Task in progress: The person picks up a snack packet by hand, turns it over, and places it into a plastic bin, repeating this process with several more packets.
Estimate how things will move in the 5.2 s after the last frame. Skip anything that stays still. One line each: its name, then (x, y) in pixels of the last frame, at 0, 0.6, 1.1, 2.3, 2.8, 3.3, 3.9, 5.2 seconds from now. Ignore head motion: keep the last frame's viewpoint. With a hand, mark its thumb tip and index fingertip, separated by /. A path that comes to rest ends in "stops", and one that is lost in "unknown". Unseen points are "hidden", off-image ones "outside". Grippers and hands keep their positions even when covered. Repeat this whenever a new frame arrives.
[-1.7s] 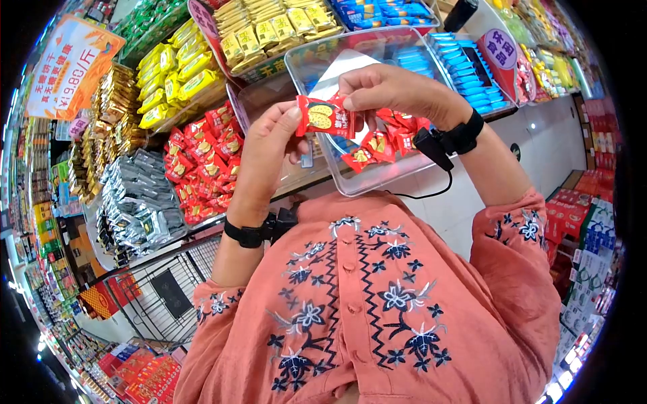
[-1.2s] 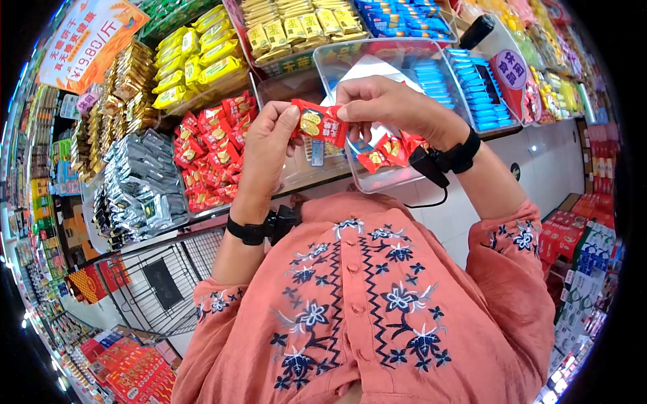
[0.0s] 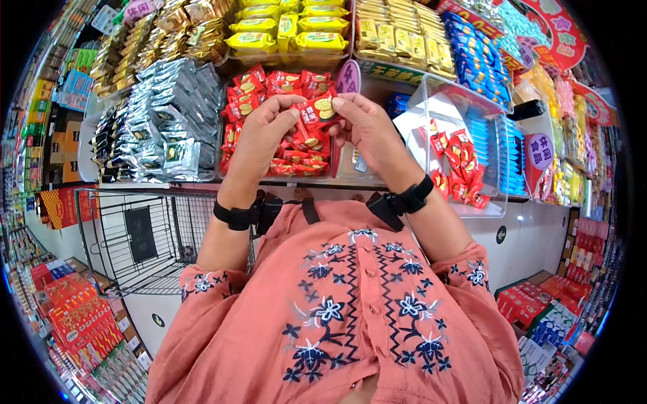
red snack packet: (317, 111) (266, 126) (243, 113) (242, 105) stops
red snack packet: hidden hidden hidden hidden (436, 133) (431, 134) (434, 137) (451, 141)
left hand: (296, 109)/(304, 101) (253, 130)/(254, 132) (229, 117)/(223, 112) (258, 117)/(251, 104) (369, 114)/(361, 101) (377, 133)/(371, 122) (361, 135)/(358, 130) (416, 126)/(414, 126)
right hand: (340, 100)/(333, 104) (281, 121)/(284, 126) (252, 117)/(256, 113) (458, 107)/(442, 103) (446, 136)/(446, 129) (437, 149)/(441, 132) (451, 136)/(453, 135) (465, 142)/(459, 139)

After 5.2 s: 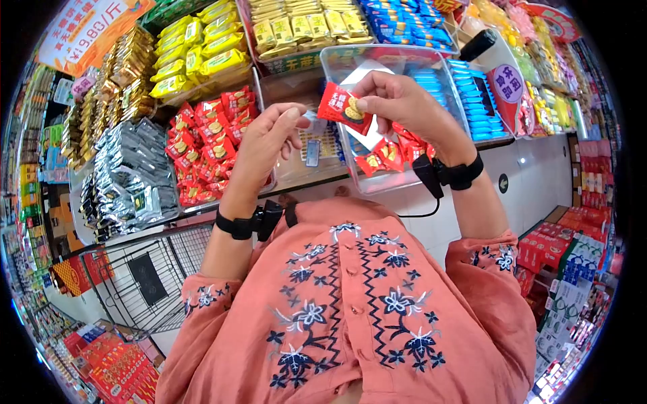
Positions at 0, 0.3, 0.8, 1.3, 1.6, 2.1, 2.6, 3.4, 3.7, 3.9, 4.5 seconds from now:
red snack packet: (345, 107) (287, 130) (201, 168) (176, 150) (179, 126) (179, 119) (185, 122) (182, 117) hidden hidden hidden
left hand: (294, 110)/(303, 110) (263, 129)/(271, 127) (186, 172)/(189, 170) (171, 164)/(172, 165) (178, 139)/(177, 141) (175, 134)/(169, 129) (177, 117)/(179, 112) (176, 115)/(177, 108) (194, 118)/(193, 114) (210, 114)/(215, 108) (285, 114)/(288, 109)
right hand: (359, 102)/(357, 101) (300, 123)/(296, 119) (206, 172)/(206, 158) (185, 149)/(187, 134) (201, 143)/(201, 132) (209, 150)/(210, 141) (219, 149)/(221, 141) (215, 147)/(216, 142) (263, 109)/(257, 104) (383, 51)/(375, 50) (366, 113)/(358, 98)

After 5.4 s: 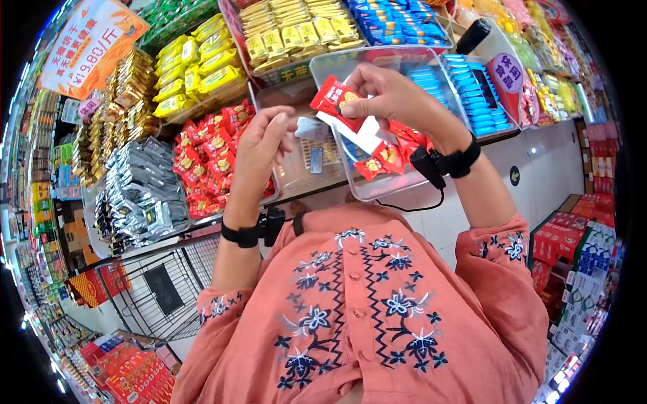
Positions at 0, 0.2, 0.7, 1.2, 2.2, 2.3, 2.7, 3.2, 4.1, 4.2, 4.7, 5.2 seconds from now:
red snack packet: (340, 103) (307, 126) (239, 161) (184, 148) (179, 149) (180, 143) hidden hidden hidden hidden hidden hidden
red snack packet: hidden hidden hidden hidden hidden hidden hidden (397, 115) (398, 113) (379, 99) (311, 113) (277, 136)
left hand: (281, 116)/(291, 112) (284, 119)/(294, 118) (220, 159)/(225, 156) (178, 155)/(178, 155) (195, 159)/(187, 159) (193, 157)/(184, 158) (208, 130)/(209, 130) (260, 120)/(262, 120) (290, 120)/(294, 123) (303, 115)/(313, 123) (290, 116)/(294, 111) (256, 135)/(258, 121)
right hand: (344, 107)/(354, 100) (307, 134)/(315, 121) (247, 157)/(251, 156) (231, 161)/(236, 157) (237, 170)/(240, 168) (237, 171)/(241, 170) (340, 85)/(339, 86) (410, 114)/(409, 108) (406, 102)/(409, 104) (393, 93)/(393, 96) (336, 112)/(336, 96) (288, 118)/(284, 114)

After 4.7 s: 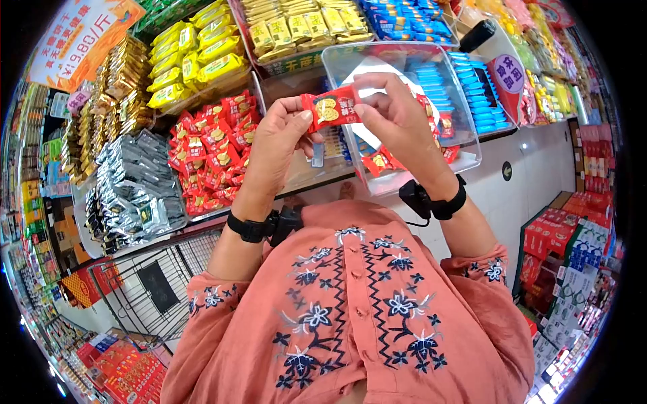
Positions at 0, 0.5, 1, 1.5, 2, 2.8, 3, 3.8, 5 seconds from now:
red snack packet: (332, 108) (300, 129) (240, 160) (199, 179) (192, 175) (194, 172) (192, 174) hidden (187, 178)
left hand: (308, 110)/(310, 104) (269, 128)/(270, 113) (222, 164)/(224, 157) (182, 188)/(185, 188) (177, 186)/(177, 186) (189, 180)/(180, 170) (187, 181)/(176, 171) (289, 123)/(283, 107) (302, 126)/(301, 117)
right hand: (360, 109)/(360, 92) (306, 112)/(301, 107) (234, 167)/(242, 163) (207, 182)/(204, 169) (205, 184)/(195, 169) (205, 190)/(196, 175) (199, 190)/(193, 179) (403, 104)/(405, 96) (404, 98)/(395, 93)

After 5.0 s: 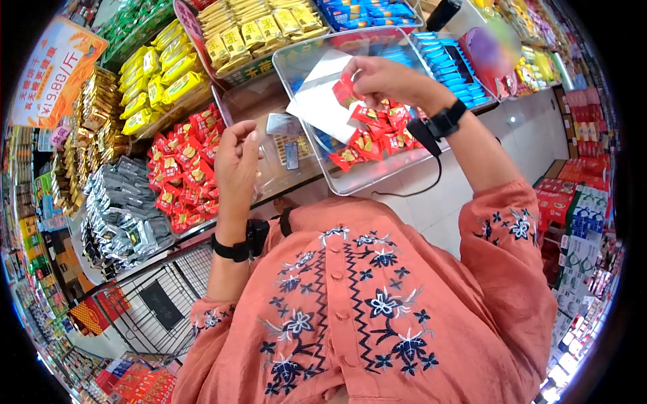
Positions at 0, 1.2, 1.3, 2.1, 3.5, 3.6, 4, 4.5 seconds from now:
red snack packet: (347, 89) (228, 167) (221, 173) (172, 204) (167, 195) stops
left hand: (255, 134)/(255, 125) (216, 191)/(204, 170) (213, 199)/(200, 178) (163, 220)/(167, 214) (166, 212)/(159, 204) (169, 211)/(163, 202) (177, 183)/(177, 175) (291, 125)/(293, 115)
right hand: (358, 88)/(349, 84) (215, 173)/(215, 157) (203, 175)/(206, 163) (171, 209)/(177, 205) (178, 211)/(178, 203) (177, 211)/(178, 202) (174, 207)/(170, 200) (355, 140)/(346, 133)

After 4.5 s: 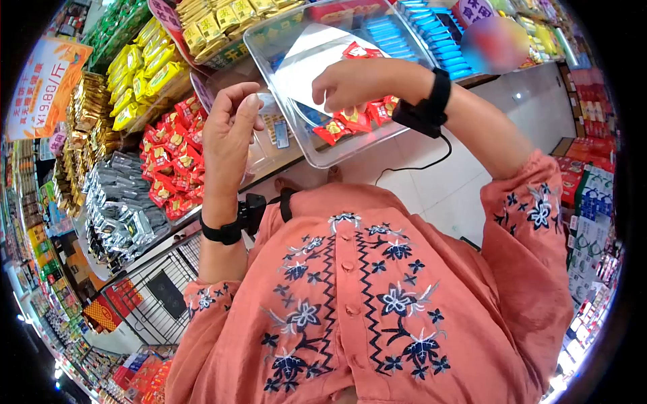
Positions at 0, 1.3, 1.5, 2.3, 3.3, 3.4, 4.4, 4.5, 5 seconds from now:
red snack packet: (332, 130) (315, 75) (311, 79) (241, 111) (173, 199) (174, 198) (164, 197) stops
red snack packet: hidden hidden hidden hidden hidden hidden (300, 89) (300, 89) (341, 81)
left hand: (253, 98)/(257, 88) (317, 96)/(307, 85) (317, 92)/(311, 83) (211, 131)/(219, 133) (160, 210)/(163, 209) (162, 208)/(162, 208) (167, 178)/(157, 176) (167, 162)/(159, 157) (209, 120)/(202, 112)
right hand: (331, 108)/(324, 103) (332, 51)/(333, 54) (340, 58)/(332, 58) (240, 94)/(246, 98) (184, 185)/(190, 181) (184, 186)/(190, 182) (181, 177)/(188, 174) (194, 147)/(199, 146) (347, 86)/(352, 78)

